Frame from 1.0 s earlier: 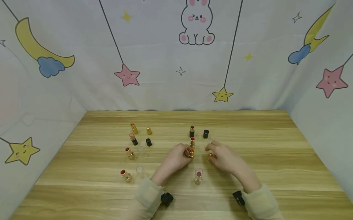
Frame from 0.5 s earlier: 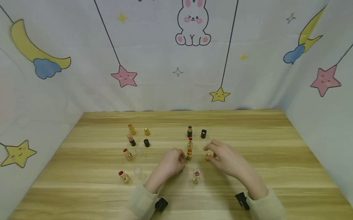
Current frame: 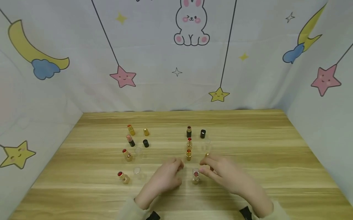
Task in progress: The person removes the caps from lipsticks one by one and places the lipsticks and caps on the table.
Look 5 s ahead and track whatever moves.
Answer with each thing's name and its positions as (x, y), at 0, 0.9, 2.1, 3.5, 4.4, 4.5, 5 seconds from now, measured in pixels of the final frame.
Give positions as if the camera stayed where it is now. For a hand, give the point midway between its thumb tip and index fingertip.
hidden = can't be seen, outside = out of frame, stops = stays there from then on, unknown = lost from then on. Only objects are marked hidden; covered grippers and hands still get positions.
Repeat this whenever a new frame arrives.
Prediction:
red lipstick in a gold tube: (196, 178) (195, 176) (194, 173) (189, 168) stops
clear plastic lipstick cap: (196, 173) hidden (198, 171) (203, 166) (212, 160) (212, 160) (215, 163)
left hand: (178, 174) (193, 178) (191, 178) (185, 170) stops
right hand: (195, 167) (186, 172) (191, 171) (198, 164) (206, 159) (206, 159) (208, 162)

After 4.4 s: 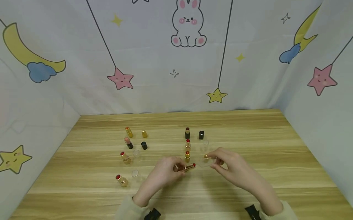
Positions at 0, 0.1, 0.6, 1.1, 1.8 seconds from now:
clear plastic lipstick cap: (210, 161) (210, 161) (214, 164) (212, 169) (209, 172)
right hand: (204, 160) (205, 161) (207, 163) (208, 167) (207, 170)

